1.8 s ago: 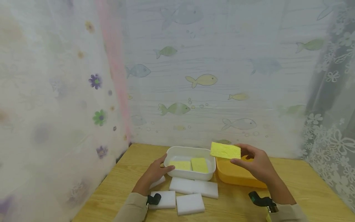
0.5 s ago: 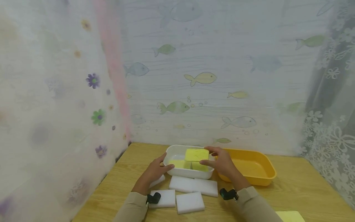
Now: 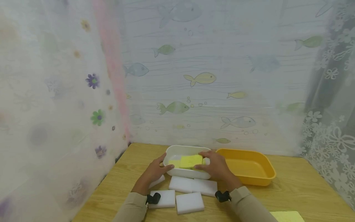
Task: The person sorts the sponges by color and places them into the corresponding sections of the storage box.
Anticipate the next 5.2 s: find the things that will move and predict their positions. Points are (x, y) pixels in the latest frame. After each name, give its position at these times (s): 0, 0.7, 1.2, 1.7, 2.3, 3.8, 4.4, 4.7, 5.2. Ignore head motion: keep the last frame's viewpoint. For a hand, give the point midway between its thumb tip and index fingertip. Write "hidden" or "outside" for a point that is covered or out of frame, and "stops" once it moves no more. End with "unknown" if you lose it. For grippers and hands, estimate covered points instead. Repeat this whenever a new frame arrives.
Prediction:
right hand: (195, 160) (194, 162) (195, 162) (195, 162) (198, 159) (250, 165) (275, 178) (283, 196) (279, 206)

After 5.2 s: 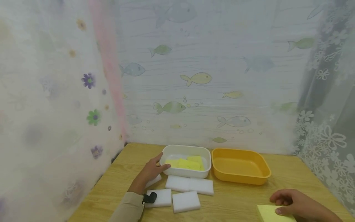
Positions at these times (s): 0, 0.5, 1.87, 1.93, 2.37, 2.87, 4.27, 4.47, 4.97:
thick yellow sponge: (275, 214) (268, 211) (267, 207) (267, 207) (262, 203) (255, 198) (220, 151) (216, 150) (210, 150)

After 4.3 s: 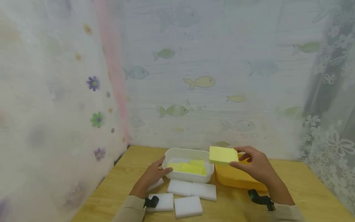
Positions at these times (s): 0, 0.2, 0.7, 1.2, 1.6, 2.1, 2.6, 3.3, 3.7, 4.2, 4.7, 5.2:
thick yellow sponge: (224, 155) (220, 154) (214, 154) (210, 155) (204, 152) (197, 153) (192, 156) (185, 156) (182, 158) stops
right hand: (229, 156) (226, 155) (220, 155) (216, 157) (210, 154) (202, 154) (197, 157) (190, 156) (187, 156) (188, 160) (194, 158) (213, 153)

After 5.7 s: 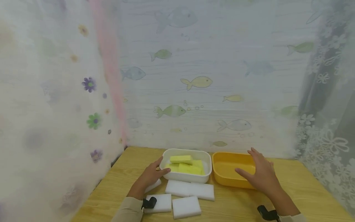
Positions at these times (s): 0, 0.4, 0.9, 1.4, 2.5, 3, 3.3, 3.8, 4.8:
white sponge: (154, 185) (154, 185) (154, 185) (154, 185) (154, 185) (151, 184) (150, 184) (147, 177) (168, 163)
left hand: (165, 162) (165, 162) (165, 162) (165, 162) (137, 181) (141, 188) (140, 187) (137, 180) (156, 161)
right hand: (240, 159) (251, 163) (253, 167) (253, 167) stops

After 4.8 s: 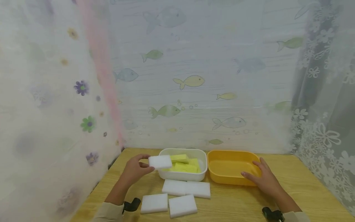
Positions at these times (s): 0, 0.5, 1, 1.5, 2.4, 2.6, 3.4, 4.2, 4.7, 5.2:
white sponge: (160, 162) (168, 159) (178, 148) (188, 138) (212, 150) (217, 154) (223, 161) (224, 164) (224, 168) (224, 168)
left hand: (151, 162) (159, 158) (169, 148) (178, 140) (203, 149) (207, 153) (214, 161) (215, 166) (217, 161) (210, 160)

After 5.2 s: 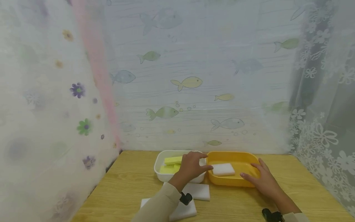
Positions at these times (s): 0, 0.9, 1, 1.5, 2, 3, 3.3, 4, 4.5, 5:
white sponge: (199, 191) (199, 191) (199, 191) (199, 191) (199, 191) (202, 192) (202, 193) (203, 193) stops
left hand: (209, 162) (194, 177) (193, 179) (192, 187) (191, 189) (192, 194) (192, 195) (195, 194) (196, 193) (197, 192)

